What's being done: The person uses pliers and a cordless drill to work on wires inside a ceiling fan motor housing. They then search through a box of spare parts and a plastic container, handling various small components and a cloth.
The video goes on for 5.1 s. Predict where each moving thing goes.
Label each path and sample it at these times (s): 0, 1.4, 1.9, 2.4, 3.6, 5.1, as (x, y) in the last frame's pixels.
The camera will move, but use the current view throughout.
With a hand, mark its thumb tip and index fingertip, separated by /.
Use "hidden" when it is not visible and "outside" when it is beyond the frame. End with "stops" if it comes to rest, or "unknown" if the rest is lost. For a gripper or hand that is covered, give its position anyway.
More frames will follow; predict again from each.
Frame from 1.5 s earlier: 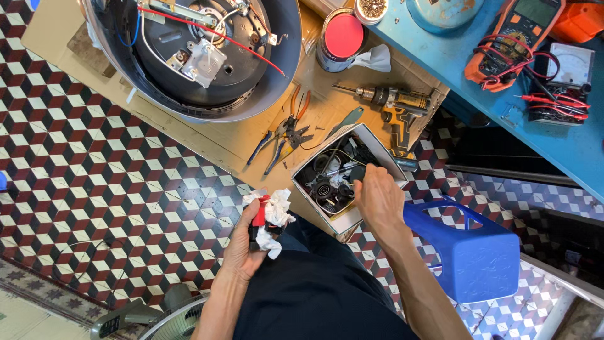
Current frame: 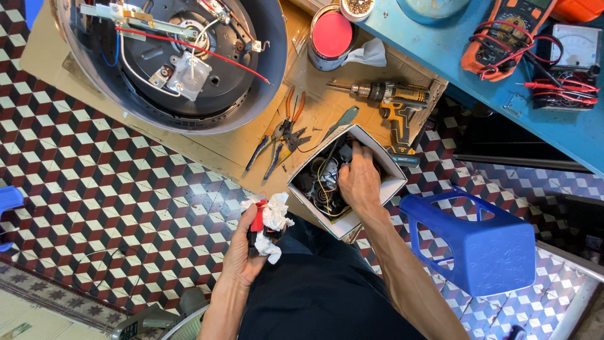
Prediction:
left hand: (251, 208)/(265, 198) (254, 212)/(265, 207) (243, 211)/(256, 203) (243, 210)/(256, 205) stops
right hand: (347, 164)/(357, 139) (313, 198)/(325, 188) (336, 161)/(343, 145) (338, 155)/(340, 142) (341, 181)/(352, 165) (402, 198)/(405, 189)

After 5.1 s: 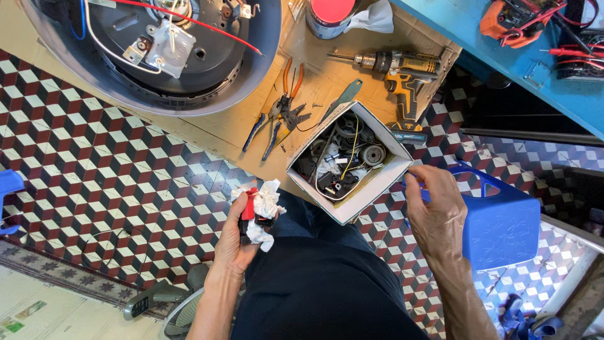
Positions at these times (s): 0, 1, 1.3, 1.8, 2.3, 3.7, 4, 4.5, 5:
white cardboard box of spare parts: (349, 162) (404, 139) (367, 128) (355, 116) (347, 133) (360, 127) stops
bundle of white tissue with red and black parts: (258, 212) (263, 192) (263, 179) (266, 155) (263, 162) (254, 185) (257, 185) (260, 185) (258, 172)
left hand: (241, 196)/(256, 190) (246, 174)/(261, 172) (246, 162)/(262, 163) (260, 136)/(271, 139) (261, 142)/(268, 143) (245, 169)/(256, 170) (248, 169)/(258, 168) (252, 169)/(260, 167) (251, 156)/(261, 157)
right hand: (408, 177)/(412, 167) (444, 155)/(452, 179) (412, 152)/(408, 171) (391, 142)/(389, 152) (379, 158)/(387, 151) (324, 147)/(322, 142) (359, 142)/(361, 135) (375, 146)/(368, 144) (362, 147)/(365, 143)

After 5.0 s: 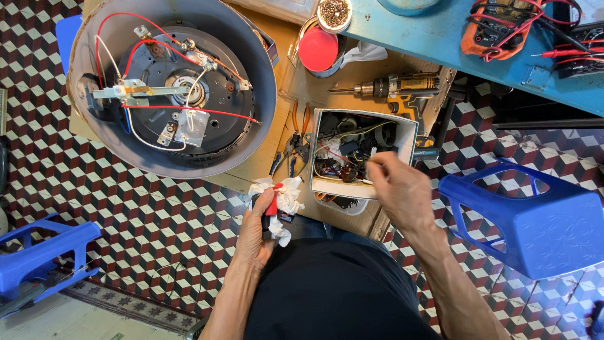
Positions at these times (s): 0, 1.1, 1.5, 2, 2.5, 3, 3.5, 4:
bundle of white tissue with red and black parts: (277, 205) (277, 216) (272, 214) (276, 210) (274, 215) (274, 216) (279, 211) (303, 198)
crumpled white tissue scrap: hidden (343, 167) (358, 158) (377, 145) (388, 156) stops
left hand: (268, 192)/(279, 190) (268, 201)/(278, 198) (260, 202)/(268, 195) (264, 199)/(274, 194) (263, 201)/(274, 197) (265, 203)/(274, 199) (272, 200)/(281, 196) (309, 190)/(306, 177)
right hand: (371, 168)/(374, 164) (356, 168)/(355, 160) (350, 166)/(352, 164) (395, 147)/(401, 150) (335, 163)/(329, 150) (347, 157)/(351, 156) (332, 155)/(332, 149) (344, 154)/(343, 148)

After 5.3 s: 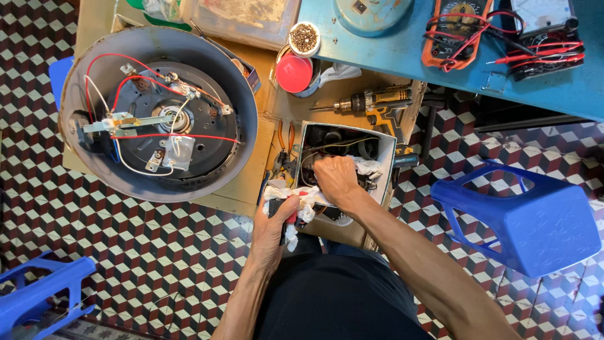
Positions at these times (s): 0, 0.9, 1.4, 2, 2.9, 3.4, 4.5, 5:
bundle of white tissue with red and black parts: (291, 208) (289, 208) (289, 204) (289, 203) (290, 204) (289, 205) (286, 208) (315, 173)
small dark component with wires: hidden hidden hidden hidden hidden (342, 186) (365, 157) (368, 153)
crumpled white tissue scrap: (369, 168) (361, 186) (371, 167) hidden hidden hidden hidden hidden
left hand: (294, 199)/(291, 188) (293, 195)/(289, 188) (292, 197)/(293, 188) (291, 193)/(288, 183) (292, 192)/(291, 184) (291, 194)/(283, 183) (289, 197)/(281, 185) (333, 179)/(300, 141)
right hand: (324, 171)/(326, 174) (362, 175)/(365, 173) (316, 157)/(317, 130) (328, 178)/(330, 164) (315, 161)/(312, 154) (342, 189)/(343, 186) (377, 178)/(378, 167) (376, 165)/(382, 158)

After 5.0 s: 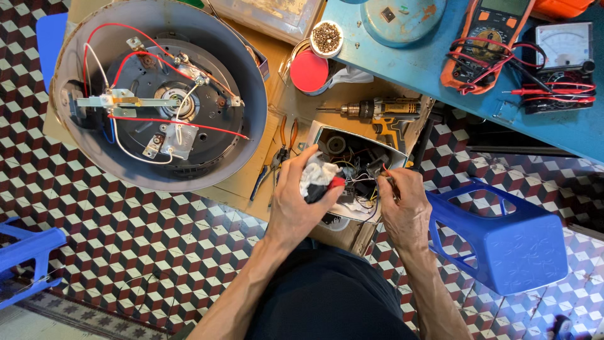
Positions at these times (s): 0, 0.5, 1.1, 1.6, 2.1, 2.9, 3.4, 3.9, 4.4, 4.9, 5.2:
white cardboard box of spare parts: (354, 171) (355, 153) (358, 155) (354, 168) (356, 170) (358, 167) stops
bundle of white tissue with red and black parts: (321, 181) (306, 141) (302, 146) (297, 154) (301, 153) (307, 150) (307, 150) (304, 150) (305, 149) (340, 167) (340, 169)
round black plastic component: hidden hidden hidden hidden hidden hidden hidden (377, 169) (395, 171) (404, 175) (406, 178)
small dark component with wires: (377, 168) (369, 129) (370, 132) (385, 125) (386, 141) (386, 141) (386, 141) hidden hidden hidden hidden
left hand: (339, 190)/(310, 147) (326, 146)/(296, 110) (318, 149)/(297, 115) (313, 155)/(291, 124) (316, 158)/(295, 125) (321, 153)/(299, 118) (320, 152)/(299, 119) (318, 152)/(299, 121) (319, 149)/(300, 119) (349, 156)/(348, 149) (338, 153)/(343, 152)
right hand: (381, 179)/(387, 173) (378, 135)/(383, 133) (371, 130)/(380, 135) (365, 166)/(381, 142) (328, 193)/(324, 180) (346, 161)/(341, 147) (341, 186)/(337, 171) (391, 166)/(381, 155) (412, 166)/(399, 159) (424, 178)/(411, 163) (424, 181)/(410, 168)

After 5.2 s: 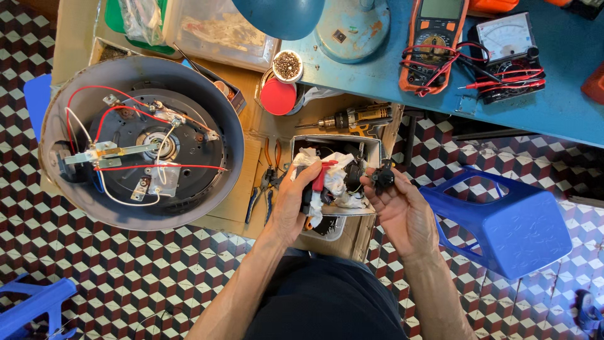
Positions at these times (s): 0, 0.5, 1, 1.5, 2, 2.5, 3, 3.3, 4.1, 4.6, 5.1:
white cardboard box of spare parts: (336, 176) (336, 176) (336, 176) (336, 176) (336, 176) (334, 170) (334, 165) (333, 165) (339, 163) (155, 242) outside
bundle of white tissue with red and black parts: (319, 179) (313, 178) (315, 181) (327, 181) (316, 175) (322, 164) (328, 164) (334, 170) (326, 222) (137, 266) (47, 230)
round black plastic component: (383, 178) (376, 182) (356, 184) (360, 174) (349, 202) hidden hidden hidden hidden hidden hidden
left hand: (313, 165)/(320, 163) (291, 157)/(311, 155) (298, 159)/(318, 160) (315, 184)/(296, 156) (321, 186)/(289, 146) (321, 187)/(327, 149) (330, 172)/(326, 161) (343, 183)/(326, 169) (331, 229)/(321, 191) (83, 291)/(68, 257) (17, 243)/(29, 229)
right hand: (400, 178)/(386, 168) (394, 179)/(378, 172) (333, 185)/(337, 166) (348, 173)/(345, 166) (340, 196)/(341, 182) (370, 185)/(369, 177) (366, 181)/(372, 178) (366, 180)/(362, 179) (367, 165)/(370, 147) (242, 211)/(233, 178) outside

